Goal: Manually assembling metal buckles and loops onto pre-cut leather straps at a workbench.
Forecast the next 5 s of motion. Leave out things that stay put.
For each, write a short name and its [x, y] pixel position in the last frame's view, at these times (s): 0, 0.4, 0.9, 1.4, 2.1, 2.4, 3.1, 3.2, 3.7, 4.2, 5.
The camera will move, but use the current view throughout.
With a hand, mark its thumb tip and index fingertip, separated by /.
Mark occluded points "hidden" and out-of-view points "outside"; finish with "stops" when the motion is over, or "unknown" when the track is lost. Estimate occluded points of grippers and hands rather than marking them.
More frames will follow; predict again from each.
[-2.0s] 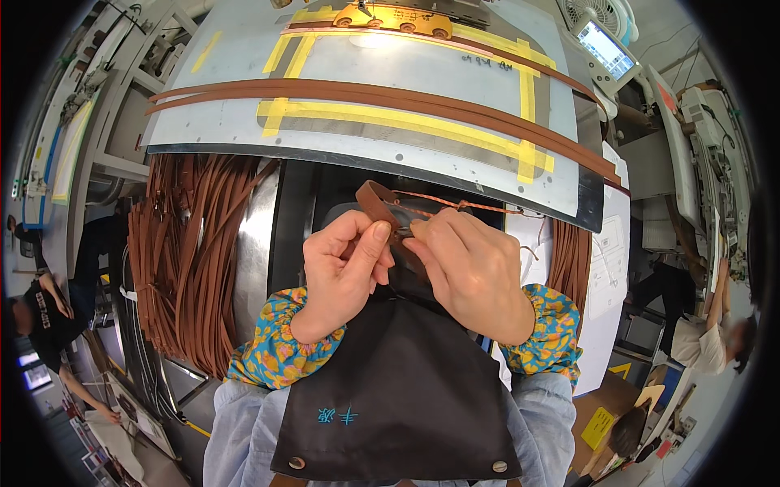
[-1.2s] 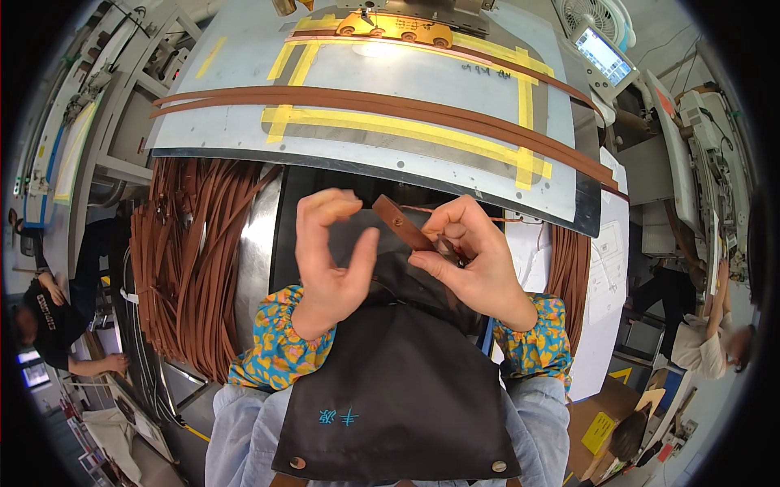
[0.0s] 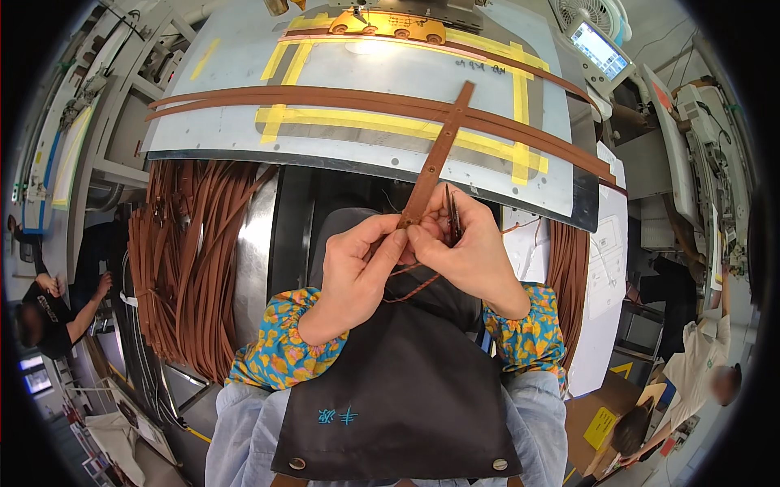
brown leather strap with stitched holes: [417, 201] [406, 203] [407, 206] [399, 203] [414, 204] [390, 195] [403, 196] [405, 197] [403, 202] stops
metal thread snips on a cord: [455, 222] [462, 240] [425, 253] [457, 249] [447, 252] [456, 258] [423, 246] [440, 225] [455, 198] [454, 202] [427, 219]
left hand: [401, 233]/[416, 221] [395, 226]/[408, 214] [397, 230]/[403, 215] [387, 220]/[403, 210] [400, 226]/[408, 219] [379, 207]/[393, 203] [390, 221]/[400, 211] [391, 222]/[401, 214] [388, 222]/[403, 219] [389, 225]/[404, 225] [395, 230]/[395, 219]
right hand: [411, 229]/[417, 222] [422, 221]/[427, 208] [417, 227]/[424, 221] [418, 229]/[421, 215] [422, 234]/[425, 222] [415, 251]/[417, 243] [414, 218]/[416, 210] [410, 217]/[419, 211] [418, 191]/[417, 196] [416, 195]/[416, 207] [426, 236]/[424, 190]

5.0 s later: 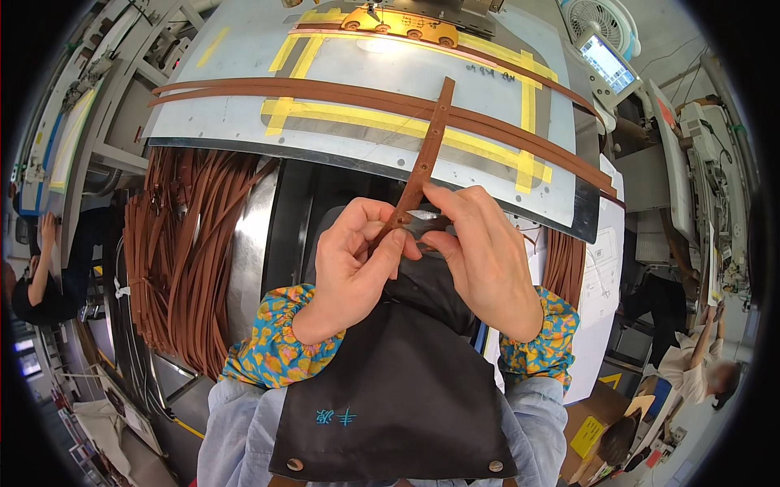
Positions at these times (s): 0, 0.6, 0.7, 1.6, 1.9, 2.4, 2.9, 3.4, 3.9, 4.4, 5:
brown leather strap with stitched holes: [407, 205] [409, 202] [410, 201] [414, 201] [410, 199] [410, 199] [414, 202] [406, 202] [418, 196] [393, 188] [398, 196]
metal thread snips on a cord: [433, 222] [422, 218] [422, 218] [437, 265] [431, 298] [448, 257] [438, 273] [465, 239] [452, 244] [427, 276] [466, 221]
right hand: [430, 239]/[432, 193] [435, 230]/[440, 210] [434, 229]/[440, 208] [429, 236]/[429, 214] [424, 244]/[421, 227] [420, 230]/[425, 209] [417, 239]/[421, 227] [421, 236]/[433, 231] [424, 226]/[421, 206] [386, 256]/[386, 257] [423, 205]/[429, 198]

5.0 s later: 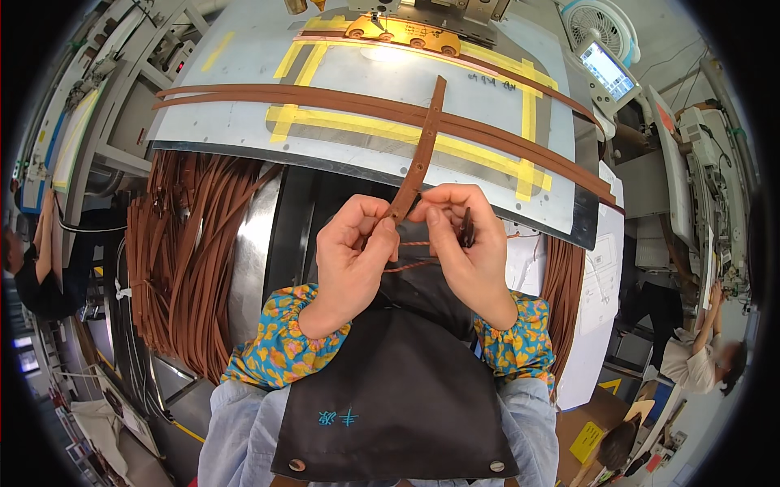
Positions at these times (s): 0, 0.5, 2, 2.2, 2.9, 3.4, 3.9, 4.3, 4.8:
brown leather strap with stitched holes: [401, 205] [412, 210] [425, 213] [425, 212] [411, 231] stops
metal thread snips on a cord: [468, 229] [472, 223] [440, 231] [432, 230] [426, 234] [430, 236] stops
left hand: [387, 219]/[395, 214] [393, 224]/[401, 222] [405, 238]/[406, 226] [403, 237]/[402, 227] [400, 238]/[403, 238] [402, 238]/[407, 240] [403, 241]/[409, 242] [406, 238]/[411, 239] [410, 239]/[413, 242]
right hand: [426, 213]/[432, 207] [429, 206]/[430, 181] [433, 243]/[445, 221] [434, 244]/[440, 224] [449, 247]/[450, 236] [440, 244]/[453, 238] [439, 244]/[455, 237] [440, 245]/[455, 229] [442, 246]/[451, 229]

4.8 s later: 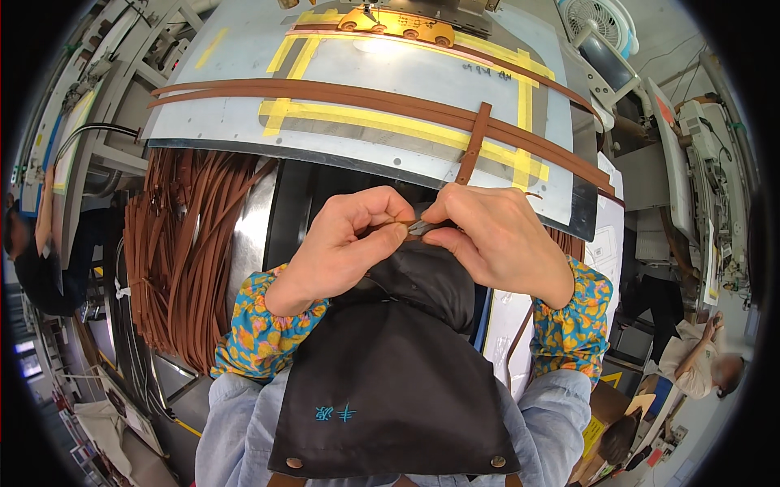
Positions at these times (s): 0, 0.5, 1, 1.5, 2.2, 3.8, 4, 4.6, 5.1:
brown leather strap with stitched holes: [405, 225] [407, 226] [408, 227] [418, 220] [412, 230] [395, 194] [397, 193] [395, 211] [394, 206]
metal thread snips on a cord: [427, 226] [442, 220] [435, 224] [464, 213] [467, 225] [418, 228] [418, 228] [431, 222] [425, 228]
left hand: [402, 230]/[405, 233] [402, 226]/[409, 229] [401, 230]/[405, 234] [403, 228]/[409, 230] [394, 232]/[406, 226] [388, 233]/[385, 225] stops
right hand: [435, 237]/[444, 219] [435, 232]/[448, 213] [435, 235]/[450, 217] [436, 224]/[450, 194] [431, 230]/[433, 218] [415, 242]/[433, 223] [416, 241]/[434, 224] [421, 238]/[439, 215] [421, 242]/[429, 218]

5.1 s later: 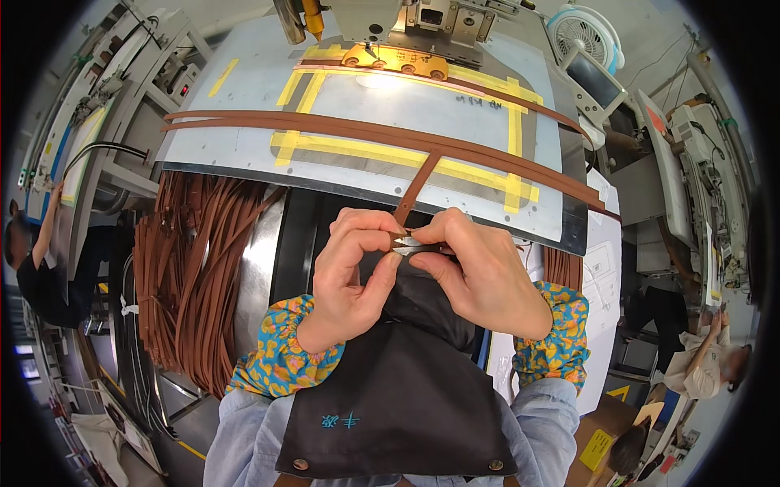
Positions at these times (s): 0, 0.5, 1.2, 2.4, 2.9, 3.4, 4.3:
brown leather strap with stitched holes: [396, 229] [401, 241] [398, 239] [398, 234] [414, 216] [394, 214] [405, 210]
metal thread snips on a cord: [423, 247] [420, 253] [429, 248] [456, 256] [494, 222] [473, 256] [450, 277]
left hand: [395, 256]/[393, 247] [405, 264]/[400, 255] [398, 256]/[396, 249] [398, 247]/[397, 234] [372, 231]/[382, 225] [379, 228]/[394, 224] [393, 242]/[405, 231]
right hand: [420, 260]/[427, 239] [426, 264]/[435, 249] [426, 261]/[435, 240] [408, 261]/[411, 247] [480, 206]/[470, 187] [449, 223]/[441, 200] [418, 238]/[419, 226]

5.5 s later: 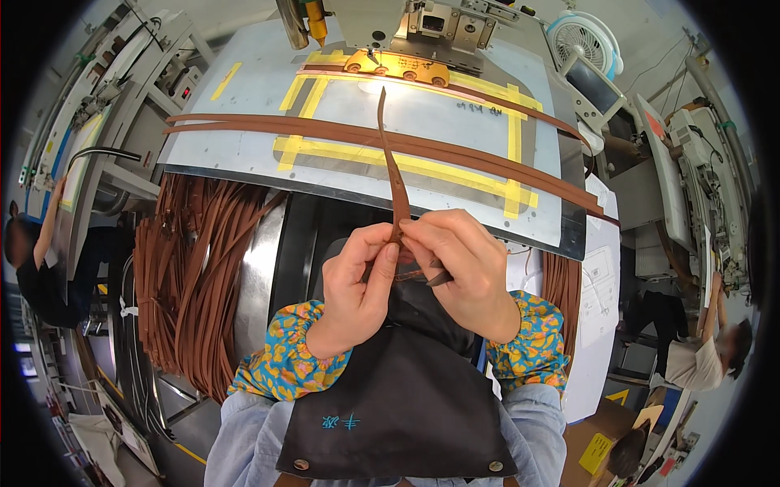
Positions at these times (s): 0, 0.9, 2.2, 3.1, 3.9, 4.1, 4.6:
metal thread snips on a cord: [442, 274] [457, 248] [432, 244] [422, 285] [429, 281] [413, 285] [454, 269]
right hand: [416, 251]/[414, 223] [410, 242]/[427, 217] [415, 258]/[432, 236] [419, 266]/[409, 241] [419, 253]/[416, 232] [420, 256]/[415, 233] [416, 255]/[423, 252]

